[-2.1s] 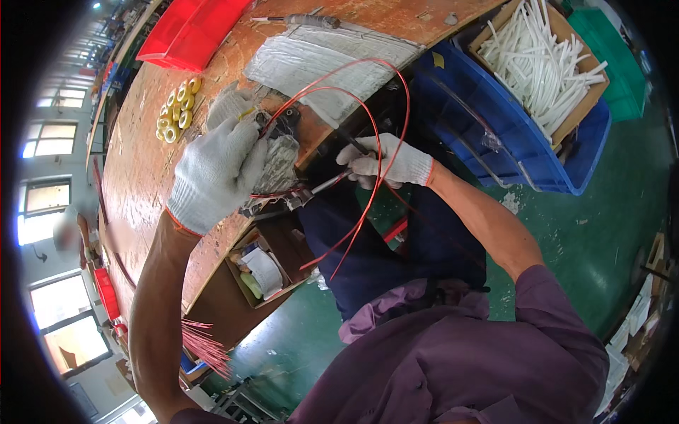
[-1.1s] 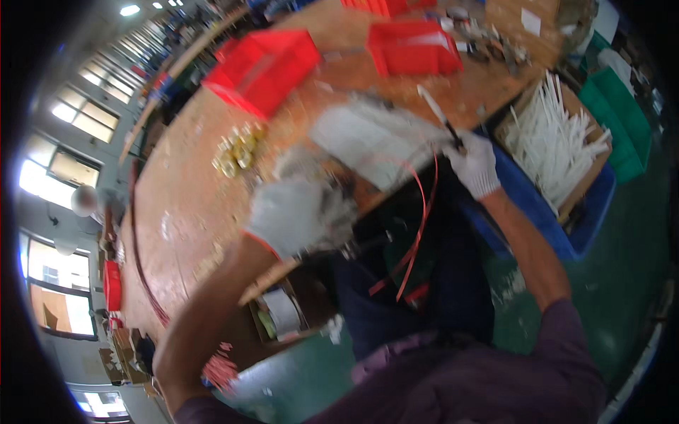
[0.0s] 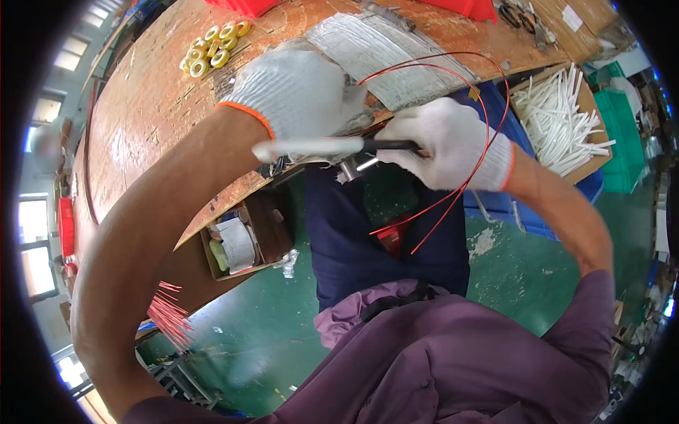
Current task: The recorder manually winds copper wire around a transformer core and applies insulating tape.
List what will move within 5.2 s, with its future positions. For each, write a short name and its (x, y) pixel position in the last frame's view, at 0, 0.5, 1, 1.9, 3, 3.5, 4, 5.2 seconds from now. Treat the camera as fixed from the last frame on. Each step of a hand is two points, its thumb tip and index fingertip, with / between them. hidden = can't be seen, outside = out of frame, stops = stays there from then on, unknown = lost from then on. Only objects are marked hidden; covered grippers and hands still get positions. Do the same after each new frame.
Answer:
black hook tool with white tip: (361, 145) (433, 113) outside hidden (435, 29) (426, 89) (427, 221) (356, 161)
yellow ring core with copper windings: hidden (276, 65) (310, 98) (307, 108) stops
pair of copper wire strands: (462, 66) (402, 61) (122, 239) (382, 134) (242, 188) (241, 207) (197, 217) (201, 82)
metal vise handle: (363, 166) (326, 180) (362, 173) (358, 189) (360, 175) (363, 170) stops
left hand: (353, 89)/(315, 95) (294, 43)/(274, 77) (283, 81)/(299, 94) (287, 111)/(299, 98) (285, 186)/(293, 212) (367, 204)/(359, 187) (182, 146)/(218, 104) (278, 19)/(295, 30)
right hand: (387, 164)/(386, 150) (371, 160)/(358, 159) (430, 13)/(424, 56) (354, 205)/(346, 193) (389, 55)/(382, 78) (414, 114)/(399, 124) (420, 261)/(418, 248) (371, 228)/(385, 212)

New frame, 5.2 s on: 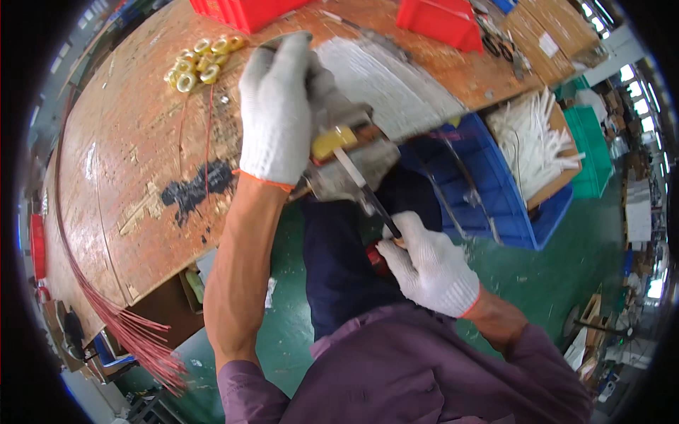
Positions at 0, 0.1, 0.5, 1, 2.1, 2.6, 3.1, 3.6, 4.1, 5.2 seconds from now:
black hook tool with white tip: (368, 192) (377, 216) (401, 288) (392, 286) (362, 238) (343, 191) (392, 284) (324, 170) (362, 258) (353, 230)
pair of copper wire strands: (210, 95) (245, 72) (361, 225) (167, 233) (214, 102) (298, 67) (334, 197) (281, 74) (315, 182) (340, 159)
left hand: (307, 38)/(319, 52) (312, 53)/(324, 59) (265, 126)/(250, 92) (182, 86)/(252, 54) (290, 60)/(309, 59) (288, 81)/(271, 56) (377, 166)/(331, 90) (327, 70)/(310, 63) (335, 173)/(315, 89) (300, 165)/(340, 123)
right hand: (387, 256)/(399, 240) (388, 273)/(399, 254) (407, 333)/(415, 321) (404, 333)/(411, 324) (376, 299)/(382, 290) (359, 248)/(362, 247) (409, 345)/(413, 338) (345, 250)/(344, 253) (392, 333)/(387, 333) (386, 294)/(378, 304)

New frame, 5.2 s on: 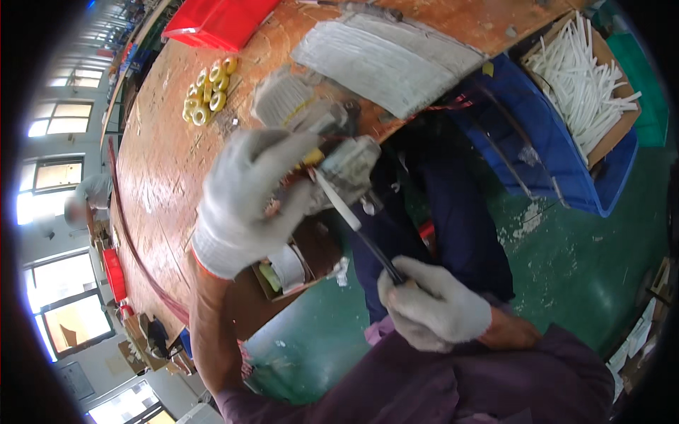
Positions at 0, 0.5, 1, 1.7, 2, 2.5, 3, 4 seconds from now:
black hook tool with white tip: (360, 231) (478, 265) (437, 249) (427, 242) (426, 238) (401, 215) (358, 198) (461, 77)
yellow ring core with copper windings: (306, 162) (306, 162) (306, 162) (306, 162) (301, 163) (295, 163) (291, 164) (265, 252)
pair of copper wire strands: (314, 173) (342, 178) (337, 171) (340, 146) (327, 148) (291, 126) (370, 133) (301, 203)
metal vise handle: (380, 198) (380, 198) (380, 198) (380, 198) (380, 198) (380, 198) (367, 206) (360, 195)
left hand: (283, 185)/(301, 138) (311, 167)/(312, 136) (313, 171)/(325, 144) outside/(260, 10) (320, 171)/(315, 137) (304, 136)/(302, 144) (323, 164)/(280, 150) (204, 265)/(269, 215)
right hand: (398, 295)/(387, 306) (468, 315)/(465, 322) (444, 294)/(446, 300) (434, 281)/(437, 287) (434, 277)/(435, 282) (410, 252)/(417, 246) (371, 214)/(374, 198) (385, 190)/(383, 188)

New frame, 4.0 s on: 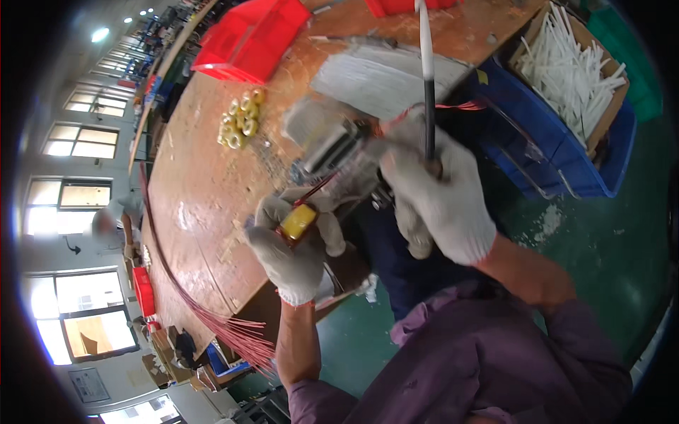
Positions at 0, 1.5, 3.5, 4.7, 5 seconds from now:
black hook tool with white tip: (429, 85) outside (431, 245) (352, 176) (374, 192)
yellow ring core with copper windings: (297, 224) (353, 187) (321, 162) stops
pair of copper wire strands: (324, 184) (303, 152) (271, 168) (310, 13) (291, 91)
left hand: (251, 227)/(300, 200) (376, 207)/(376, 162) (190, 180)/(219, 157) (291, 34)/(309, 52) outside/(225, 9)
right hand: (384, 173)/(385, 176) (259, 46)/(332, 102) (436, 270)/(432, 271) (378, 214)/(372, 214) (395, 243)/(401, 223)

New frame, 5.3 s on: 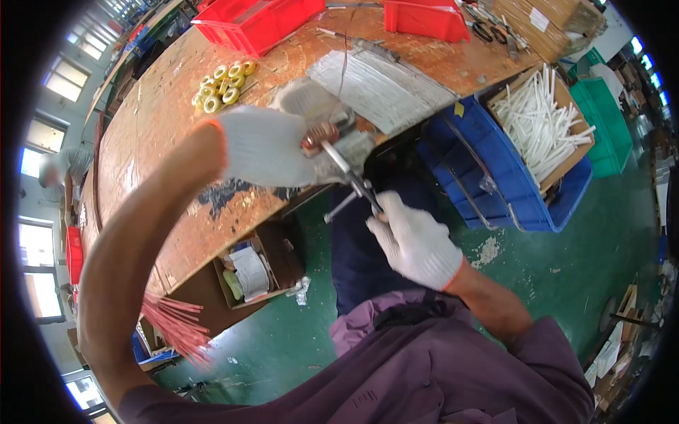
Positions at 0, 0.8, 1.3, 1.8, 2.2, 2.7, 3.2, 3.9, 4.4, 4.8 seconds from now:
black hook tool with white tip: (351, 175) (455, 352) (457, 412) (408, 255) (333, 158) (330, 154) (343, 173) outside (331, 165) (347, 185)
pair of copper wire strands: (345, 64) (387, 255) (350, 329) (263, 113) (214, 29) (190, 48) (241, 67) (107, 118) (216, 23) (267, 83)
left hand: (288, 146)/(288, 137) (294, 131)/(308, 107) (360, 196)/(354, 201) (179, 33)/(200, 60) (267, 26)/(287, 48) (267, 33)/(282, 58) (148, 43)/(163, 61) (192, 63)/(270, 52) (249, 28)/(294, 43) (189, 13)/(230, 24)
right hand: (372, 224)/(384, 213) (470, 385)/(467, 378) (482, 423)/(478, 413) (429, 316)/(430, 313) (345, 204)/(345, 209) (346, 201)/(345, 205) (361, 226)/(370, 213) outside (340, 213)/(340, 221) (364, 246)/(366, 253)

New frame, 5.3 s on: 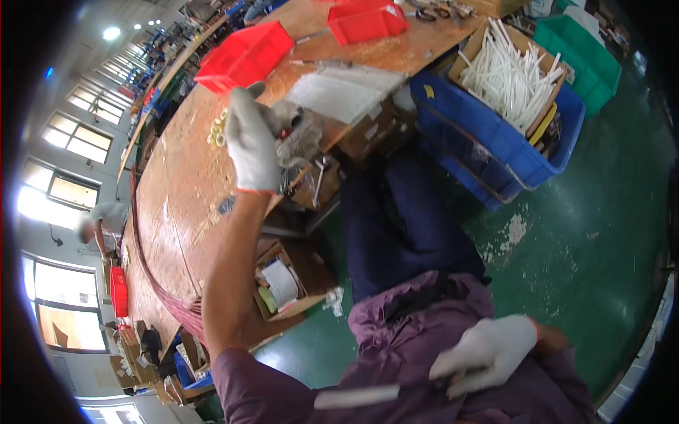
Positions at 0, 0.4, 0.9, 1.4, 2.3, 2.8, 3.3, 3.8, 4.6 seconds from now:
black hook tool with white tip: (401, 391) (297, 158) (318, 175) (362, 238) (398, 262) (304, 164) (311, 168) (417, 228) (368, 225)
pair of copper wire strands: (219, 90) (207, 80) (248, 107) (196, 160) (320, 181) (229, 60) (272, 107) (456, 119) (313, 177)
left hand: (239, 92)/(263, 93) (227, 74)/(262, 78) (192, 58)/(222, 77) (242, 53)/(270, 66) (308, 154)/(301, 108) (247, 62)/(273, 77) (269, 68)/(264, 87) (313, 53)/(303, 79) (285, 88)/(266, 72)
right hand: (457, 385)/(438, 372) (306, 194)/(309, 206) (340, 223)/(341, 230) (402, 283)/(399, 282) (438, 292)/(433, 304) (322, 200)/(317, 209) (339, 205)/(329, 219) (445, 257)/(441, 264) (399, 251)/(388, 265)

